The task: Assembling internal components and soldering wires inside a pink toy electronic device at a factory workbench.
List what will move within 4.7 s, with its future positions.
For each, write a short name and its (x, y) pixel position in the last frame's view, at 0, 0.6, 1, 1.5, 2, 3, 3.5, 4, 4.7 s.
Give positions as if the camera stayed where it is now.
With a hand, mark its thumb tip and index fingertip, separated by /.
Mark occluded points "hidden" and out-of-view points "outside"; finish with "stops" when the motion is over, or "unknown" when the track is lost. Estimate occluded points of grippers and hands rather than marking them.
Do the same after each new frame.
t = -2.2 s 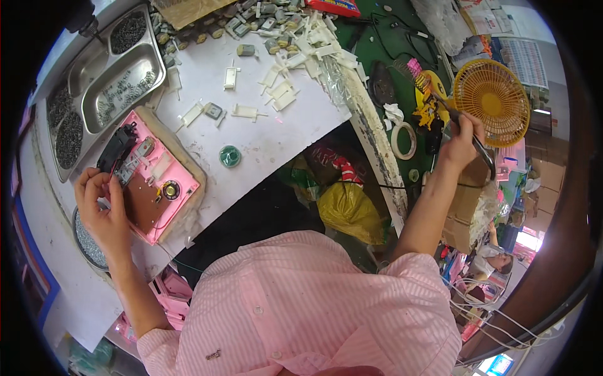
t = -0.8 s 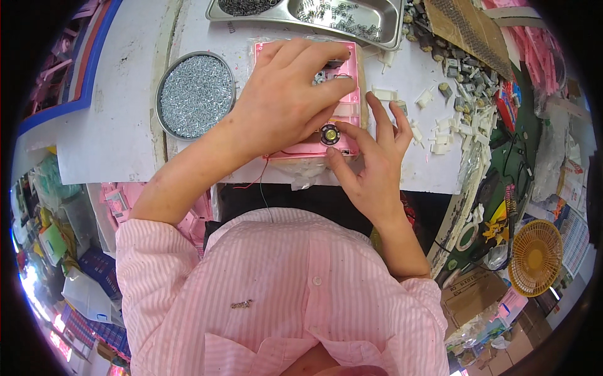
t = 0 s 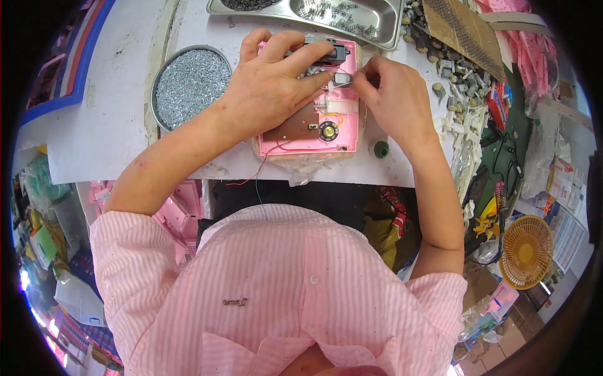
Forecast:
pink toy body with circuit board: (310, 98) (312, 97) (310, 98) (312, 95) (300, 96) (309, 94) (309, 96) (265, 53) hidden
pink plastic back cover: hidden hidden hidden hidden hidden hidden (421, 89) (320, 92) (305, 92)
left hand: (316, 91)/(331, 76) (313, 96)/(330, 78) (301, 104)/(318, 82) (300, 68)/(294, 56) (285, 134)/(303, 93) (302, 97)/(322, 83) (304, 138)/(333, 74) (284, 109)/(270, 54) (265, 119)/(258, 87)
right hand: (354, 81)/(366, 82) (359, 78)/(359, 82) (353, 77)/(362, 84) (382, 90)/(382, 90) (481, 19)/(481, 17) unknown

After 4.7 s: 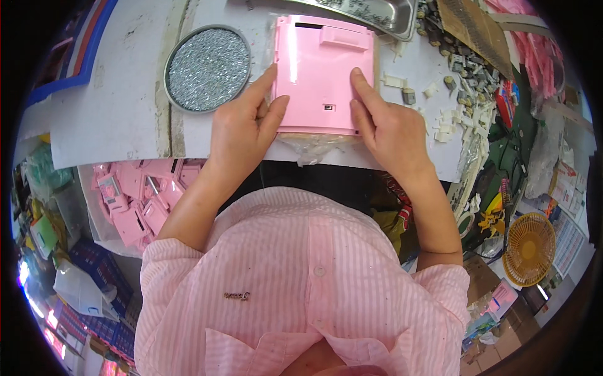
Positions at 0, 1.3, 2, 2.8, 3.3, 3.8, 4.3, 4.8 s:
gray electric screwdriver: hidden (496, 128) (495, 142) (491, 174) (503, 185) (500, 110) (492, 92) (515, 89)
left hand: (281, 101)/(275, 68) (297, 109)/(302, 102) (225, 60)/(218, 60) (335, 136)/(341, 128) (353, 141)/(359, 134) (340, 87)/(315, 93) (346, 96)/(343, 89) (334, 65)/(336, 54)
right hand: (353, 107)/(354, 78) (473, 106)/(420, 3) (446, 121)/(443, 75) (447, 161)/(449, 126) (496, 210)/(497, 148) (440, 70)/(445, 60) (438, 65)/(432, 40) (470, 45)/(466, 18)

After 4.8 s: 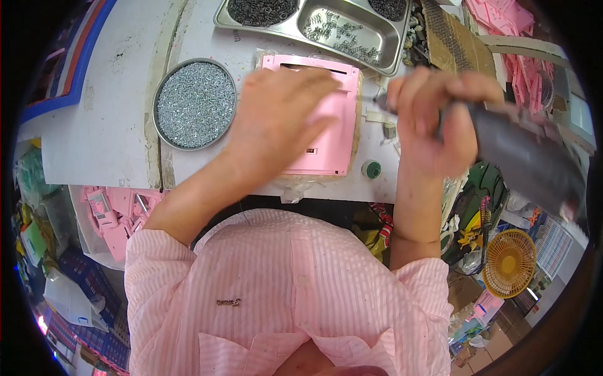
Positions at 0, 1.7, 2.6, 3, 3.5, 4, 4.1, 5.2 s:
gray electric screwdriver: (495, 143) outside (295, 62) (285, 122) (330, 52) (331, 56) (321, 56) (331, 220)
left hand: (318, 108)/(320, 99) (215, 110)/(211, 106) (249, 126)/(233, 128) (261, 139)/(254, 130) (221, 112)/(216, 106) (232, 116)/(220, 122) (237, 116)/(228, 118) (250, 151)/(250, 128)
right hand: (453, 115)/(456, 78) outside (297, 79)/(254, 34) (257, 143)/(256, 78) (259, 69)/(263, 46) (244, 75)/(260, 54) (240, 74)/(251, 51) (266, 214)/(278, 169)

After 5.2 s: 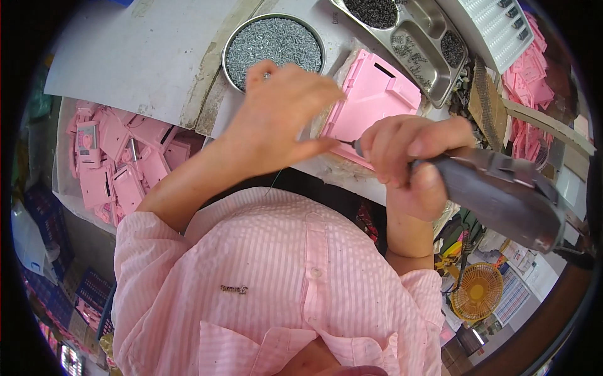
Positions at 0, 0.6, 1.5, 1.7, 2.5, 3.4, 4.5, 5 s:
pink plastic back cover: (371, 106) (372, 106) (372, 130) (372, 130) (372, 126) hidden hidden hidden
gray electric screwdriver: (471, 186) (476, 190) (470, 229) (469, 221) (501, 210) (524, 199) (530, 139) (530, 139)
pink toy body with circuit board: hidden hidden hidden hidden hidden hidden (368, 32) (366, 120)
left hand: (320, 124)/(337, 103) (334, 164)/(350, 144) (327, 166)/(336, 158) (321, 163)/(335, 150) (409, 95)/(412, 86) (81, 89)/(65, 90) (319, 5)/outside (329, 157)/(344, 146)
right hand: (417, 174)/(422, 144) (444, 183)/(433, 140) (450, 232)/(444, 185) (440, 228)/(438, 177) (482, 234)/(494, 199) (514, 211)/(515, 154) (446, 128)/(413, 60) (391, 130)/(397, 143)

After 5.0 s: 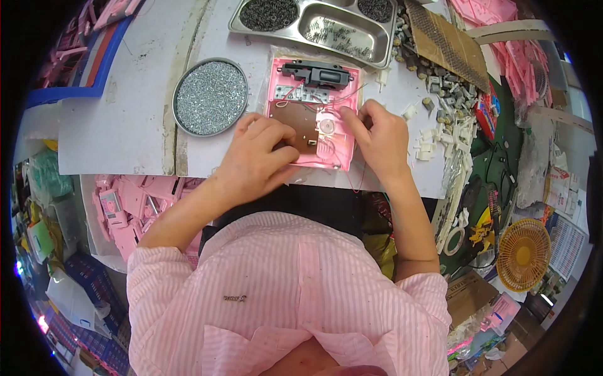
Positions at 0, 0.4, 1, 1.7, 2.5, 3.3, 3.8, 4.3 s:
left hand: (289, 160)/(293, 145) (288, 161)/(294, 149) (293, 165)/(295, 157) (270, 152)/(266, 150) (272, 183)/(271, 171) (280, 170)/(282, 158) (276, 165)/(279, 152) (273, 164)/(277, 152)
right hand: (344, 112)/(362, 123) (345, 154)/(368, 108) (319, 175)/(319, 146) (324, 165)/(322, 150) (285, 164)/(289, 153) outside outside (346, 144)/(341, 134)

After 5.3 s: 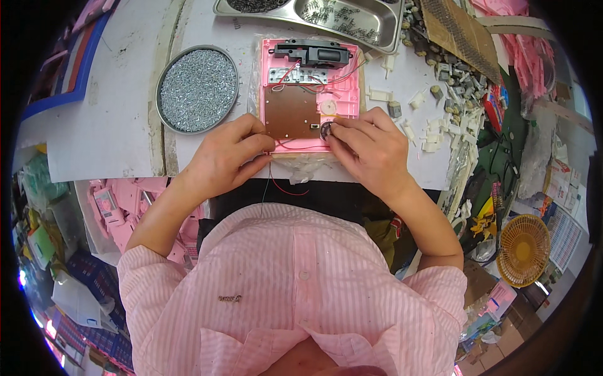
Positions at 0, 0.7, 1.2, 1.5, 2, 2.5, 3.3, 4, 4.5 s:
white plastic latch: (416, 102) (415, 111) (456, 125) (421, 82) (364, 100) (358, 122) (350, 107) (336, 107) (340, 115)
small metal spring: hidden hidden hidden outside (325, 86) (330, 100) (329, 106) hidden hidden
left hand: (265, 159)/(270, 146) (289, 98)/(292, 87) outside outside (321, 86)/(335, 90) (322, 92)/(332, 113) (316, 156)/(331, 125) (311, 161)/(329, 123) (308, 161)/(337, 130)
right hand: (334, 138)/(337, 130) (413, 127)/(419, 106) (442, 119)/(447, 115) (413, 89)/(417, 76) (359, 119)/(366, 88) (360, 145)/(358, 125) (365, 116)/(368, 99) (343, 115)/(343, 102) (418, 101)/(422, 82)

